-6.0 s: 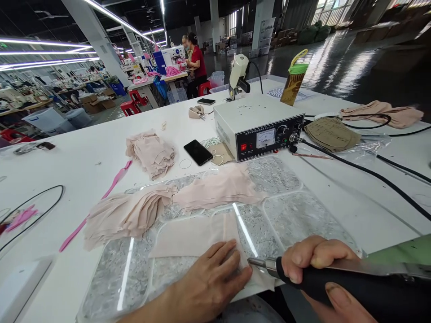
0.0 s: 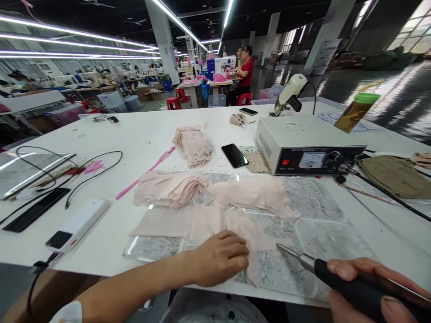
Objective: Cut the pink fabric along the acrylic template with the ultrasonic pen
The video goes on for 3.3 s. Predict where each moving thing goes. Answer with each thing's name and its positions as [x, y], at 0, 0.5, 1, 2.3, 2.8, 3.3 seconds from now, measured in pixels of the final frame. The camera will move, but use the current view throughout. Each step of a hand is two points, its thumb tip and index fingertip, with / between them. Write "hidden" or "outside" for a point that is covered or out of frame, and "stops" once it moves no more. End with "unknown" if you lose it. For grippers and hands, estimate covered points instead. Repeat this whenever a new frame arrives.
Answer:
black ultrasonic pen with metal tip: hidden hidden hidden [393, 304] [388, 310] [408, 321]
sheer pale pink fabric piece: [212, 227] [211, 230] [216, 224] [229, 232] [227, 230] [231, 226]
left hand: [243, 263]/[243, 266] [245, 265]/[246, 266] [230, 194]/[225, 198] [253, 208]/[253, 211] [256, 239]/[250, 231] [254, 266]/[265, 251]

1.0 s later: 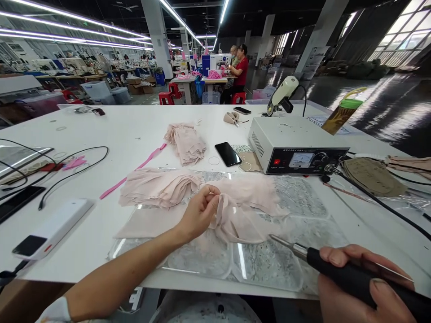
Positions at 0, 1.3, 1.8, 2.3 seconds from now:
black ultrasonic pen with metal tip: hidden [373, 296] [368, 302] [385, 311]
sheer pale pink fabric piece: [209, 224] [222, 232] [219, 230] [224, 226]
left hand: [223, 194]/[219, 198] [246, 207]/[245, 211] [248, 238]/[242, 230] [246, 265]/[256, 249]

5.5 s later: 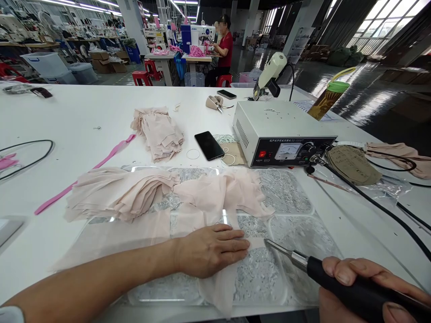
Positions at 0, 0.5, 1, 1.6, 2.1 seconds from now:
black ultrasonic pen with metal tip: [347, 289] [343, 285] [327, 281] [330, 286] [332, 293]
right hand: [384, 304]/[373, 289] [375, 296]/[370, 286] [354, 287]/[351, 277] [362, 289]/[354, 279] [362, 296]/[355, 287]

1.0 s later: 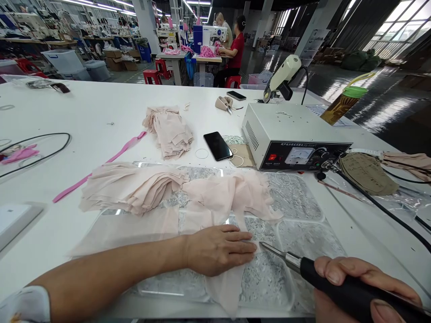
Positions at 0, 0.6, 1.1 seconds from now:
black ultrasonic pen with metal tip: [340, 289] [344, 294] [346, 301]
right hand: [370, 297]/[366, 286] [379, 299]/[370, 289] [379, 307]/[370, 297]

